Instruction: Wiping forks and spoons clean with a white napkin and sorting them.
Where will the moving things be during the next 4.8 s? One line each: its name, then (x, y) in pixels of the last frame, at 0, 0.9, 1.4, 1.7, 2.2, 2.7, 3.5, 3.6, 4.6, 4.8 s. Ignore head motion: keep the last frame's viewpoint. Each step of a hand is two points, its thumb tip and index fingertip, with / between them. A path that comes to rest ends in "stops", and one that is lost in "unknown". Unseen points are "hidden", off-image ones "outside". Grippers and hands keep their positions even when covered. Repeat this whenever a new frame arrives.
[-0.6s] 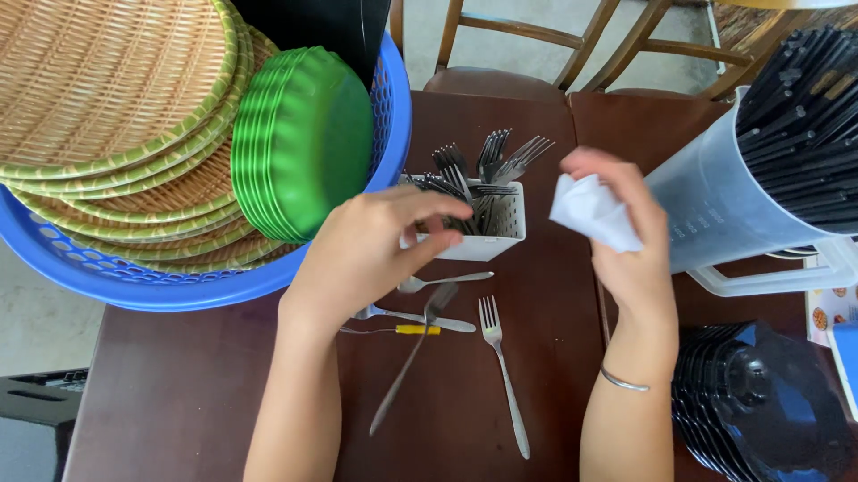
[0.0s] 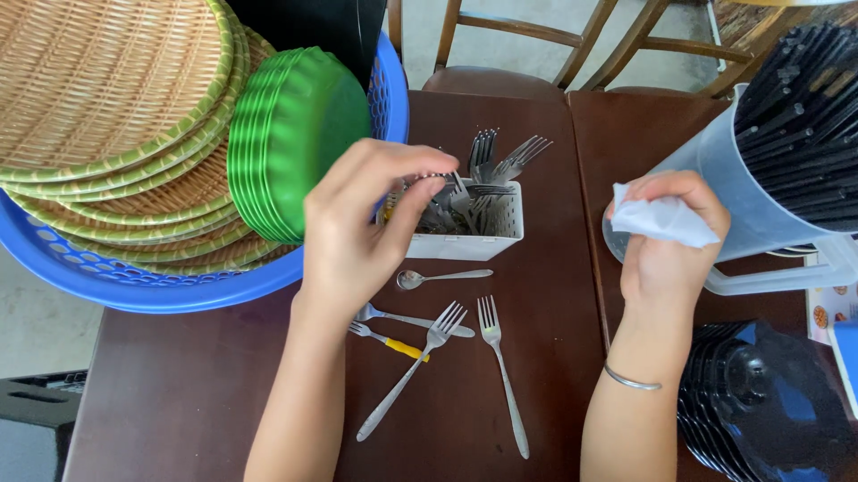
white napkin: (662, 220) (500, 246) (489, 268) (548, 232) (649, 227) (619, 277) (629, 262) (603, 264) (551, 242) (597, 238)
steel fork: (441, 187) (453, 265) (473, 248) (518, 240) (598, 226) (575, 266) (572, 261) (547, 267) (538, 222) (540, 244)
left hand: (438, 182)/(441, 168) (491, 211)/(491, 179) (497, 230)/(501, 194) (522, 252)/(525, 185) (527, 242)/(545, 237) (522, 279)/(535, 262) (514, 282)/(523, 269) (507, 282)/(517, 266) (484, 259)/(499, 233) (486, 264)/(504, 239)
right hand: (635, 185)/(633, 206) (479, 293)/(483, 184) (481, 252)/(474, 200) (542, 213)/(537, 199) (693, 195)/(697, 149) (666, 242)/(692, 209) (676, 231)/(708, 187) (639, 234)/(663, 182) (571, 212)/(527, 198) (618, 216)/(572, 185)

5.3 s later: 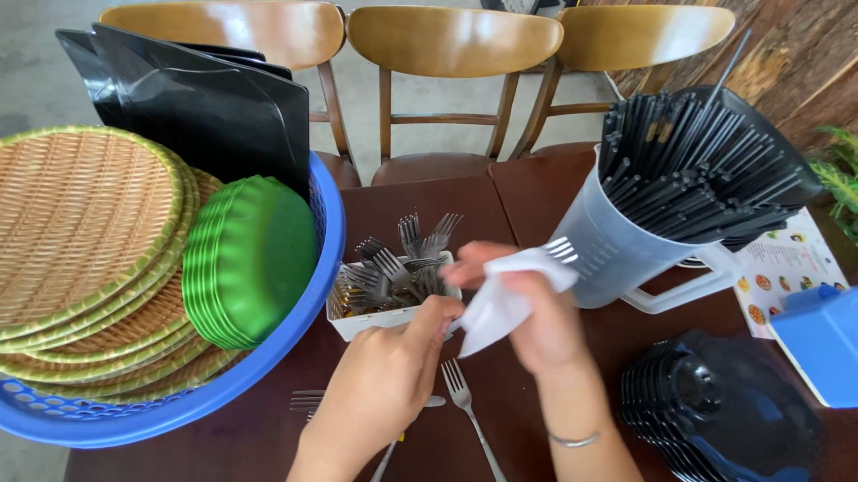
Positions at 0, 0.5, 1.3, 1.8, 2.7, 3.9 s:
white napkin: (507, 297) (451, 337) (472, 381) (460, 346) (419, 363) (577, 334)
steel fork: (493, 293) (469, 302) (355, 375) (371, 359) hidden hidden
thin steel utensil: hidden hidden hidden hidden (371, 329) (472, 337)
left hand: (442, 335)/(449, 314) (411, 334)/(414, 314) (317, 313)/(316, 304) (361, 300)/(338, 259) (421, 345)/(404, 323) (433, 338)/(438, 354)
right hand: (517, 277)/(479, 250) (455, 318)/(418, 303) (463, 399)/(439, 390) (444, 353)/(430, 321) (481, 371)/(424, 324) (526, 360)/(508, 359)

